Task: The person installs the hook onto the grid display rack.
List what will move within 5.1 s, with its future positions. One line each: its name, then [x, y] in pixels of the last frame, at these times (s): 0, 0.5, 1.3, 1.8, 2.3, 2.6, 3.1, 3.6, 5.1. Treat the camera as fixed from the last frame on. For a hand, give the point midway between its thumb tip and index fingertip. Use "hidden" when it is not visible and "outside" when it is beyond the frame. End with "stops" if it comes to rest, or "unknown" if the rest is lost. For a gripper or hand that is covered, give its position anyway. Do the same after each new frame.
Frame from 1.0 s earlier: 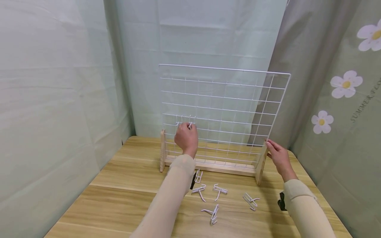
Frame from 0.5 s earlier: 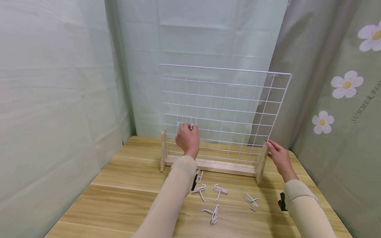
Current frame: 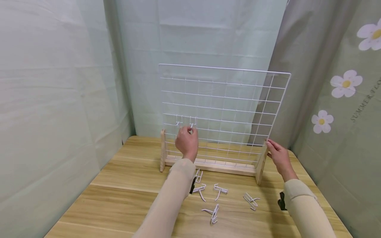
left hand: [186, 129] [186, 135] [188, 140] [189, 144] [189, 150] [188, 153] [188, 160] [190, 165] [193, 174]

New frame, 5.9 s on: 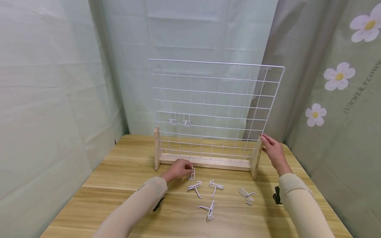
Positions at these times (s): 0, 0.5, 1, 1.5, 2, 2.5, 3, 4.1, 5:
white wire hook: [192, 174] [191, 175] [189, 175] [188, 175] [188, 175] [189, 175] [189, 173] [186, 168] [185, 174]
left hand: [186, 173] [183, 172] [182, 172] [181, 171] [182, 173] [181, 174] [182, 174] [179, 168] [177, 176]

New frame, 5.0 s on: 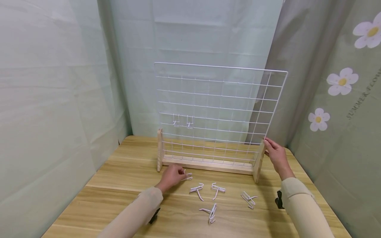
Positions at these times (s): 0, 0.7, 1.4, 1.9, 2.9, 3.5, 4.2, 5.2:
white wire hook: [188, 176] [183, 162] [180, 150] [177, 146] [176, 144] [176, 148] stops
left hand: [179, 177] [177, 164] [172, 152] [169, 148] [168, 147] [169, 151] [169, 154] [172, 159]

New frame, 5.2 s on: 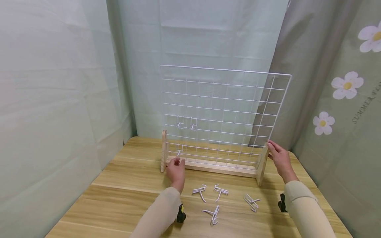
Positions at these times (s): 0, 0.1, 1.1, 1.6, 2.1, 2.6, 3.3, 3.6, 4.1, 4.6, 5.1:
left hand: [176, 160] [176, 160] [184, 163] [187, 164] [189, 166] [192, 170] [195, 179] [194, 183] stops

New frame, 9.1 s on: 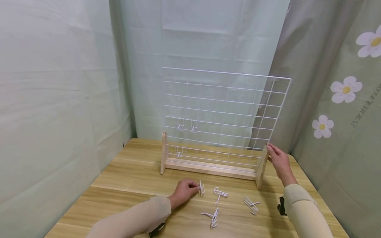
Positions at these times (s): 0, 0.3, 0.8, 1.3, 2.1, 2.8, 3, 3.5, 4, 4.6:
white wire hook: [201, 188] [202, 186] [203, 181] [202, 174] [194, 166] [192, 154] [191, 152] [191, 152] [192, 152] [193, 155]
left hand: [193, 190] [193, 189] [195, 183] [195, 176] [189, 167] [185, 156] [185, 156] [184, 154] [185, 155] [187, 159]

